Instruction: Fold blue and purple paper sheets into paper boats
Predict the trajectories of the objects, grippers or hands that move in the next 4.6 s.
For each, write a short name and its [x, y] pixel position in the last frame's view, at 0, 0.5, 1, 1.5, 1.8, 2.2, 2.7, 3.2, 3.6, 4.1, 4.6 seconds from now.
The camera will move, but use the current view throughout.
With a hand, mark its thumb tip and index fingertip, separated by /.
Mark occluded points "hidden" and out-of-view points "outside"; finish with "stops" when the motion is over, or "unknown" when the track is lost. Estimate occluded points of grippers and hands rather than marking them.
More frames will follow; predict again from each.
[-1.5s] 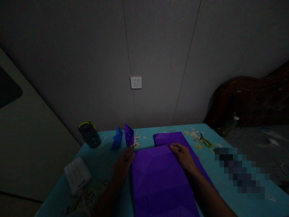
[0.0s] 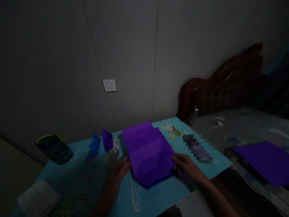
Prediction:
creased purple paper sheet: [148, 154] [156, 155] [157, 155] [157, 154] [157, 155] [156, 155] [152, 162] [145, 163] [141, 158] [142, 157] hidden
purple paper boat sheet: [107, 140] [107, 140] [107, 140] [107, 140] [107, 140] [107, 140] [107, 140] [107, 140] [107, 140] [110, 138] [138, 148]
stack of purple and blue paper: [160, 136] [160, 136] [160, 136] [160, 136] [160, 136] [158, 157] [153, 163] [145, 165] [141, 159] [142, 157] [142, 157]
left hand: [122, 159]/[117, 152] [154, 178]/[153, 172] [148, 180]/[152, 176] [144, 188]/[151, 178] [150, 175]/[152, 167] [144, 158]/[142, 149] [139, 154]/[137, 148] [132, 157]/[129, 150] [113, 149]/[112, 145] [112, 149]/[115, 149] [138, 166]/[141, 160]
right hand: [170, 156]/[172, 164] [177, 157]/[175, 151] [182, 162]/[181, 164] [149, 162]/[148, 151] [155, 154]/[154, 146] [168, 143]/[169, 141] [163, 148]/[162, 146] [156, 148]/[157, 151] [153, 148]/[153, 138] [135, 153]/[132, 148] [141, 148]/[138, 147]

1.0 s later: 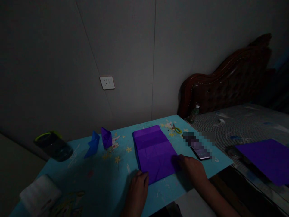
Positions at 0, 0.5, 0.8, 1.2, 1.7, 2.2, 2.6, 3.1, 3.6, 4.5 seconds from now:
creased purple paper sheet: [155, 153] [155, 152] [155, 153] [155, 153] [149, 160] [142, 161] [139, 155] [140, 155] hidden hidden
purple paper boat sheet: [106, 138] [106, 138] [106, 138] [106, 138] [106, 138] [106, 138] [106, 138] [109, 136] [136, 146] [134, 158]
stack of purple and blue paper: [156, 154] [156, 154] [156, 154] [155, 154] [149, 161] [142, 162] [139, 157] stops
left hand: [146, 177]/[150, 173] [142, 186]/[149, 175] [148, 172]/[150, 165] [142, 156]/[140, 147] [137, 152]/[135, 146] [129, 155]/[127, 148] [110, 146]/[110, 143] [110, 147]/[113, 146] [135, 164]/[138, 158] [129, 158]/[130, 155]
right hand: [180, 160]/[180, 162] [147, 160]/[146, 148] [153, 151]/[152, 144] [167, 141]/[168, 139] [161, 146]/[161, 144] [154, 146]/[155, 149] [151, 146]/[152, 136] [132, 151]/[129, 146] [139, 146]/[137, 145] [138, 156]/[137, 152]

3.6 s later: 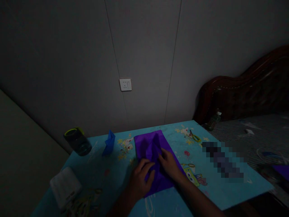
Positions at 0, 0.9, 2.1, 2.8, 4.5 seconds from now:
purple paper boat sheet: [153, 151] [150, 163] [150, 159] [149, 147] [156, 160]
left hand: [153, 170]/[156, 164] [145, 163]/[147, 160] [139, 155]/[141, 150] [125, 149]/[125, 147] [139, 184]/[135, 174]
right hand: [156, 152]/[153, 149] [155, 162]/[153, 158] [162, 151]/[162, 154] [181, 147]/[176, 144] [178, 164]/[168, 161]

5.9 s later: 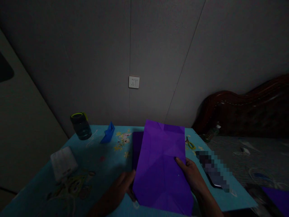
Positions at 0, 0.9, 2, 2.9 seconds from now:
purple paper boat sheet: [163, 166] [150, 156] [149, 155] [151, 158]
stack of purple and blue paper: [137, 149] [137, 149] [150, 156] [150, 159]
left hand: [135, 167]/[137, 177] [138, 178]/[135, 164] [139, 152]/[136, 143] [141, 153]/[141, 149]
right hand: [176, 158]/[171, 157] [169, 170]/[167, 164] [163, 154]/[166, 147] [165, 150]/[162, 149]

